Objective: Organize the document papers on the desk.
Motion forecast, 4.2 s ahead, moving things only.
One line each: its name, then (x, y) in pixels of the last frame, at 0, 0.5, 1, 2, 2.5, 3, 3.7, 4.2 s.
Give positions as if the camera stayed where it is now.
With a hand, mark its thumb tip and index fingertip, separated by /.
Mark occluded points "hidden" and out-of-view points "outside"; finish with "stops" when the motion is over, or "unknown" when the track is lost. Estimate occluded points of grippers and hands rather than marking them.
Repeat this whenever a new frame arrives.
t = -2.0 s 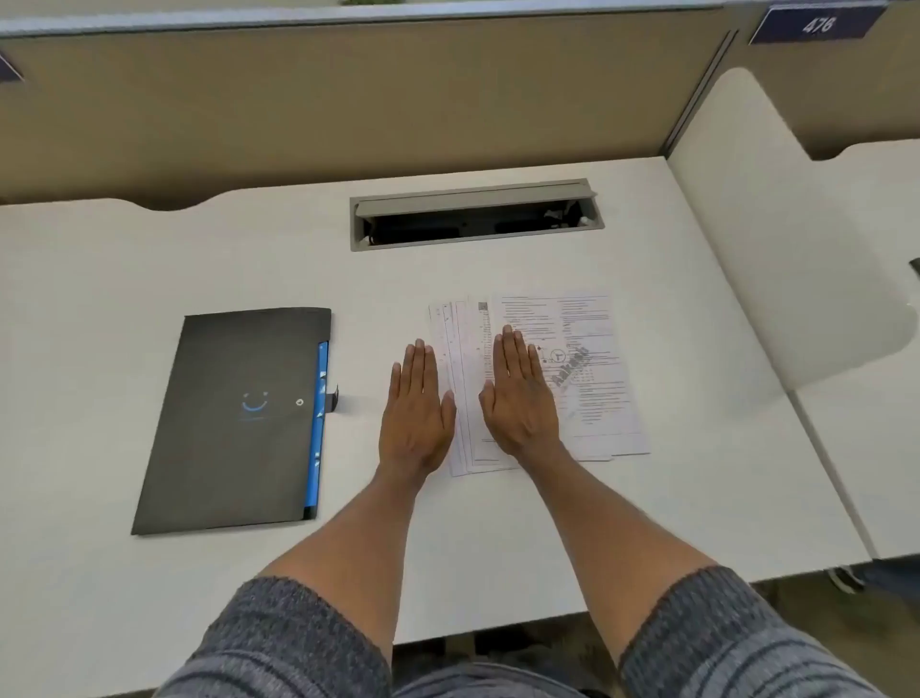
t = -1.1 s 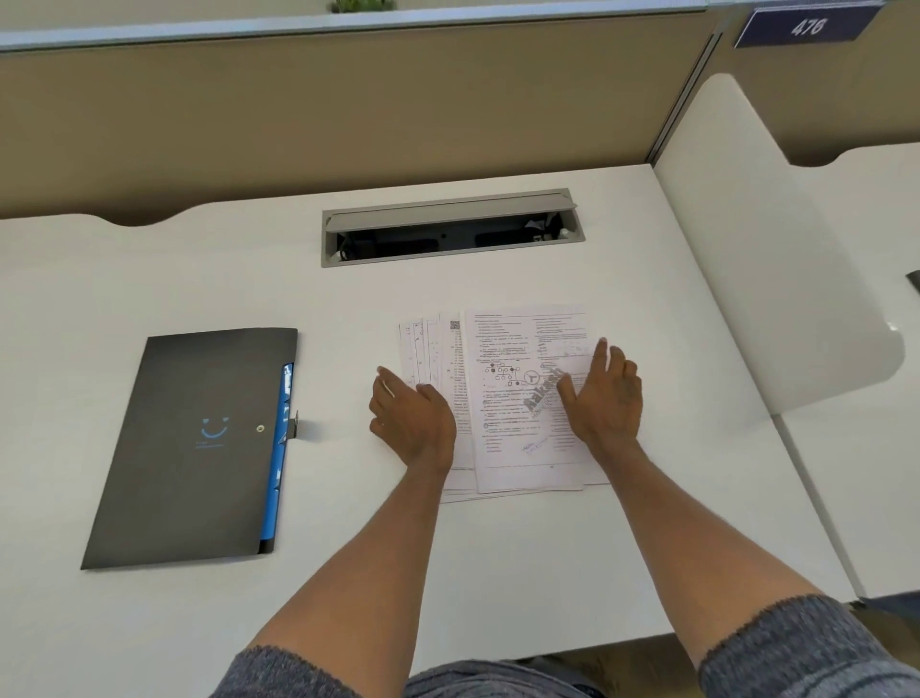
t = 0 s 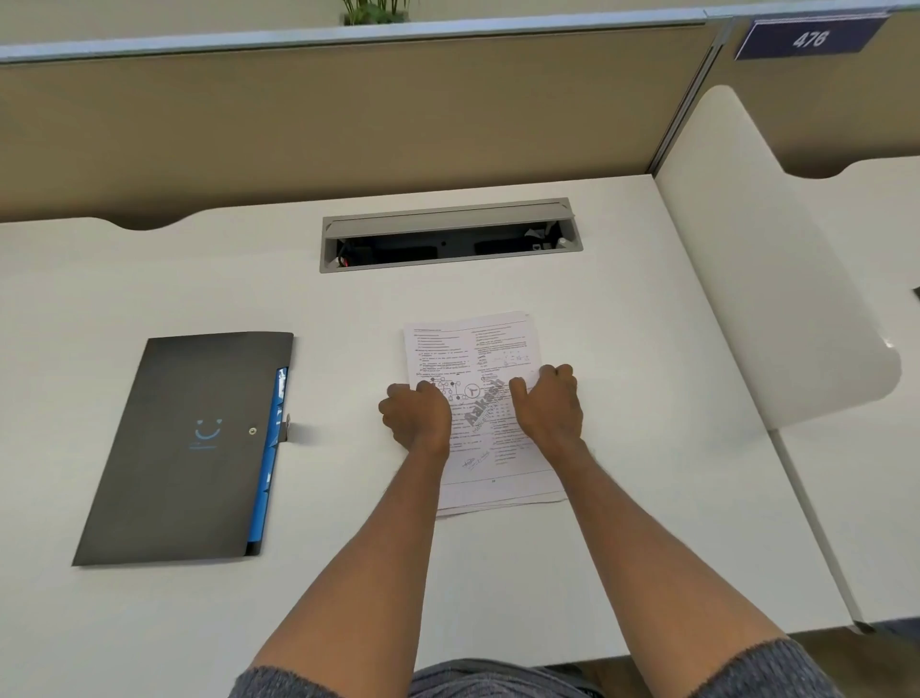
stack of printed papers: (483, 407) (482, 406) (477, 404) (459, 358) (447, 335) (422, 307) (447, 370) (454, 353)
left hand: (415, 390)/(409, 394) (415, 389)/(426, 389) (414, 387)/(417, 367) (427, 352)/(425, 329) (418, 348)/(415, 330) (417, 349)/(399, 321) (373, 371)/(384, 351) (393, 366)/(391, 344)
right hand: (520, 379)/(539, 385) (545, 378)/(551, 367) (537, 385)/(544, 371) (487, 362)/(494, 338) (501, 363)/(499, 358) (461, 369)/(471, 343) (514, 380)/(514, 358) (519, 369)/(523, 352)

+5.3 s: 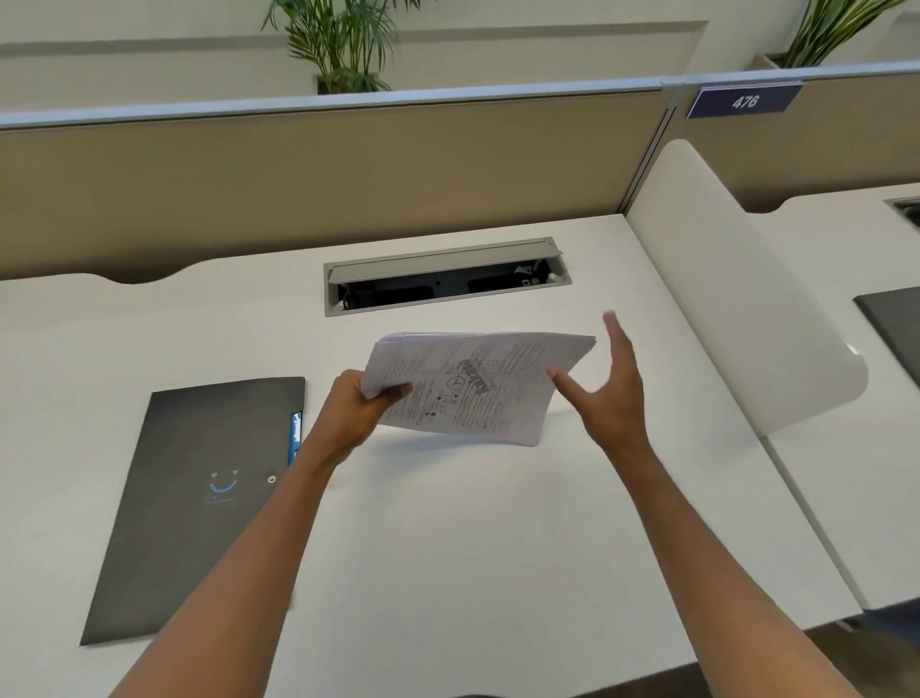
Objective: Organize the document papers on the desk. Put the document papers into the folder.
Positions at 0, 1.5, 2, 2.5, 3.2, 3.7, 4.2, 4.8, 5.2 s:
stack of printed papers: (471, 384) (304, 460) (385, 455) (389, 468) (383, 443) (439, 420) (467, 418) (395, 406) (345, 400)
black expanding folder with blue dividers: (203, 499) (203, 499) (213, 501) (212, 498) (214, 478) (294, 457) (322, 449) (325, 454) (341, 460)
left hand: (406, 385)/(410, 380) (245, 480)/(259, 463) (270, 486)/(210, 466) (278, 503)/(233, 478) (199, 468)/(204, 402) (293, 428)/(251, 396) (316, 451)/(293, 402) (282, 459)/(280, 376) (282, 449)/(277, 378)
right hand: (545, 371)/(592, 312) (342, 442)/(339, 433) (411, 449)/(408, 442) (416, 462)/(412, 453) (420, 423)/(418, 419) (475, 393)/(470, 389) (501, 397)/(498, 389) (424, 356)/(432, 358) (366, 337)/(366, 338)

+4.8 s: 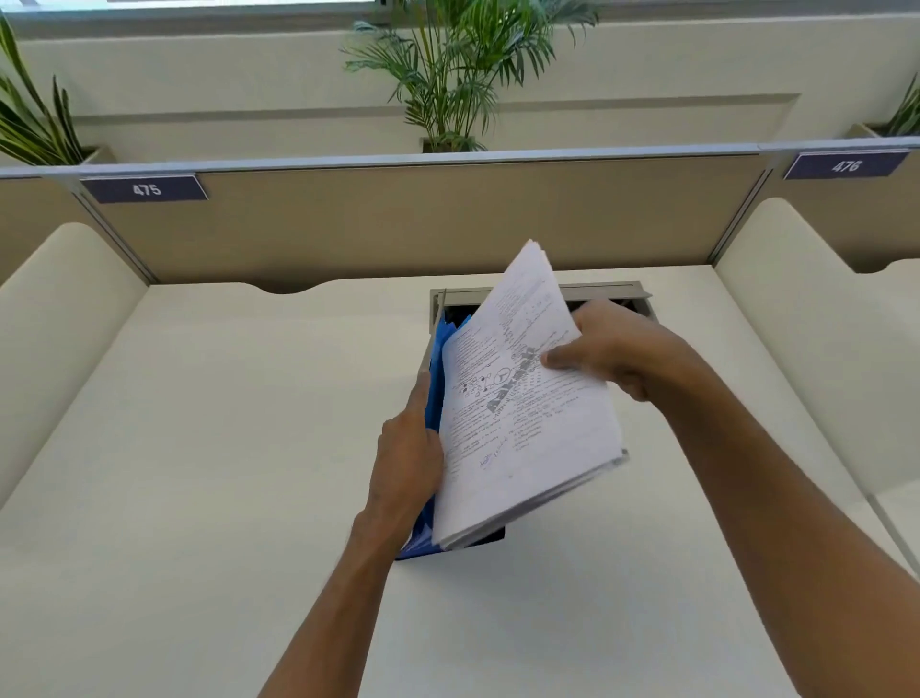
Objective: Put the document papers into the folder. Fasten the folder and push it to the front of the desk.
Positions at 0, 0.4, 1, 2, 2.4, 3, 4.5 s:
stack of printed papers: (520, 396) (475, 388) (435, 437) (425, 439) (441, 422) (514, 432) hidden
black expanding folder with blue dividers: (443, 439) (455, 447) (446, 431) (430, 431) (443, 432) (471, 434) (487, 467)
left hand: (418, 432)/(422, 364) (419, 423)/(420, 366) (409, 417)/(410, 364) (409, 394)/(410, 369) (415, 413)/(404, 375) (516, 430)/(503, 423) (517, 501)/(520, 456)
right hand: (550, 356)/(555, 359) (497, 338)/(498, 338) (433, 382)/(430, 379) (404, 380)/(416, 327) (469, 380)/(475, 366) (550, 396)/(530, 405) (546, 457)/(540, 452)

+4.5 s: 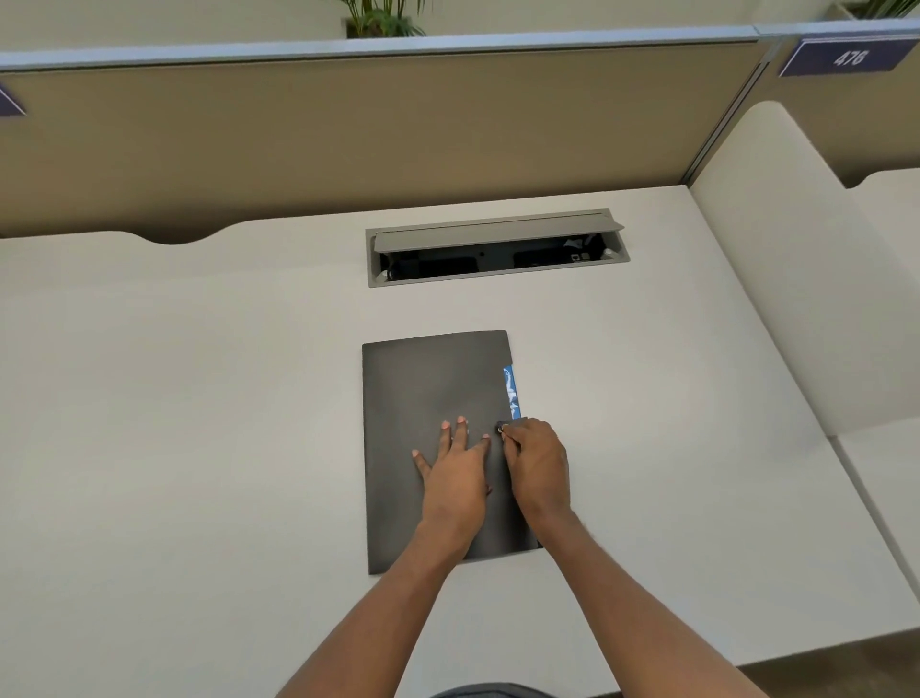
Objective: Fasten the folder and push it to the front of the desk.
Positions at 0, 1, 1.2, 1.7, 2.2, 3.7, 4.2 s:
black expanding folder with blue dividers: (446, 446) (445, 447) (446, 448) (450, 448) (450, 448) (267, 302) (272, 304)
left hand: (481, 482)/(482, 429) (483, 476)/(486, 427) (486, 471)/(483, 426) (410, 433)/(354, 407) (399, 452)/(366, 451) (222, 310)/(200, 307) (220, 311)/(201, 310)
right hand: (510, 432)/(504, 425) (501, 448)/(499, 443) (504, 428)/(507, 426) (503, 431)/(545, 407) (484, 456)/(520, 420) (303, 302)/(338, 276) (315, 306)/(345, 281)

